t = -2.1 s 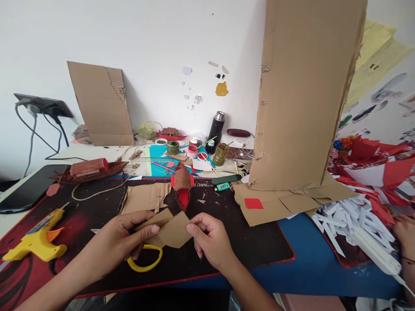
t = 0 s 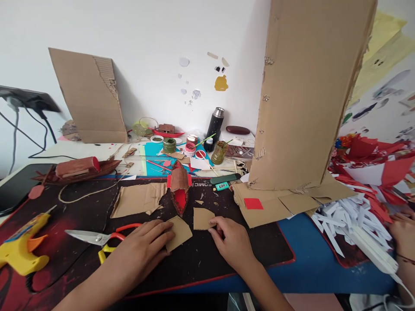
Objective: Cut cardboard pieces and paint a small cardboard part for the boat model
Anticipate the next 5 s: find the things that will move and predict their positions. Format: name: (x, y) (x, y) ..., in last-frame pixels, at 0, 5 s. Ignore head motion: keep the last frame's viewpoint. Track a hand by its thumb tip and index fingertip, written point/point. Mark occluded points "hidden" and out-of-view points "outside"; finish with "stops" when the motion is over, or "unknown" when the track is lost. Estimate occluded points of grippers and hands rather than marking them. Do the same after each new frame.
wider tapered cardboard piece: (177, 233) (162, 206)
green paint-stained paintbrush: (226, 145) (203, 171)
left hand: (163, 242)/(176, 234) (166, 230)/(177, 232)
right hand: (213, 226)/(209, 225) (222, 127)/(221, 149)

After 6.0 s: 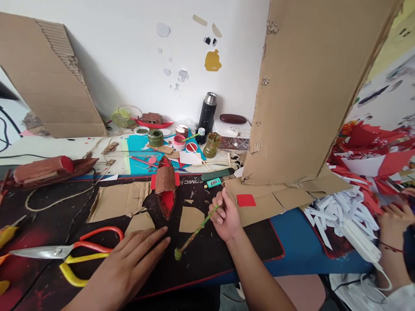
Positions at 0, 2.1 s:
green paint-stained paintbrush: (201, 226) (194, 103)
left hand: (153, 252)/(171, 241) (185, 221)/(186, 207)
right hand: (224, 186)/(220, 205) (196, 84)/(194, 104)

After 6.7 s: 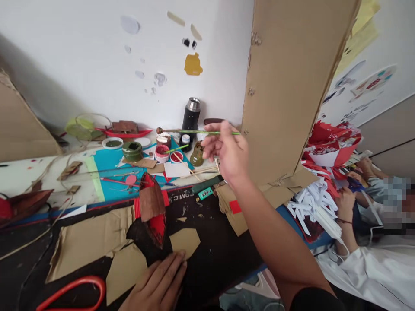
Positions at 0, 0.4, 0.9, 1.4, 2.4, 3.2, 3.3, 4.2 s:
green paint-stained paintbrush: (198, 132) (226, 224) (213, 233) (218, 235) (218, 232) (224, 230) stops
right hand: (224, 117)/(200, 130) (245, 209)/(234, 222) (225, 225)/(212, 233) (230, 226)/(219, 236) (227, 226)/(218, 236) (233, 223)/(224, 234) stops

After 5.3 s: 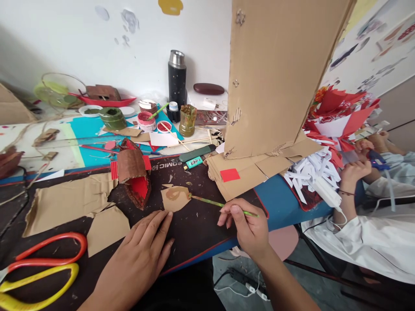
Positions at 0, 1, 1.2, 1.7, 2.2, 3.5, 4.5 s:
green paint-stained paintbrush: (220, 205) (215, 198) (208, 201) (211, 193) (206, 189) (202, 191) (188, 195)
right hand: (231, 204)/(219, 214) (224, 195)/(214, 205) (220, 197)/(209, 208) (222, 189)/(212, 200) (217, 185)/(208, 195) (215, 186)/(206, 196) (199, 194)/(189, 204)

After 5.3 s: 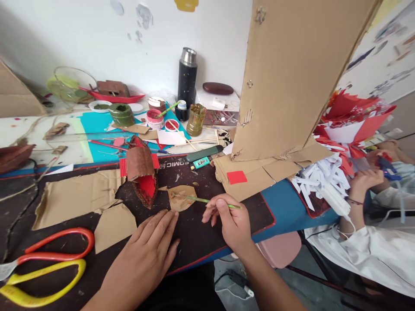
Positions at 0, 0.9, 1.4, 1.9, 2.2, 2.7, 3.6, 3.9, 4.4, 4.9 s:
green paint-stained paintbrush: (204, 200) (208, 202) (207, 203) (210, 201) (225, 197) (217, 191) (230, 203) (226, 208) (227, 204) (216, 210)
right hand: (218, 198)/(207, 208) (225, 198)/(213, 208) (222, 198)/(211, 209) (226, 196)/(214, 208) (239, 193)/(227, 203) (232, 188)/(219, 198) (247, 199)/(233, 210) (243, 205)/(230, 216) (245, 201)/(232, 211) (234, 205)/(221, 216)

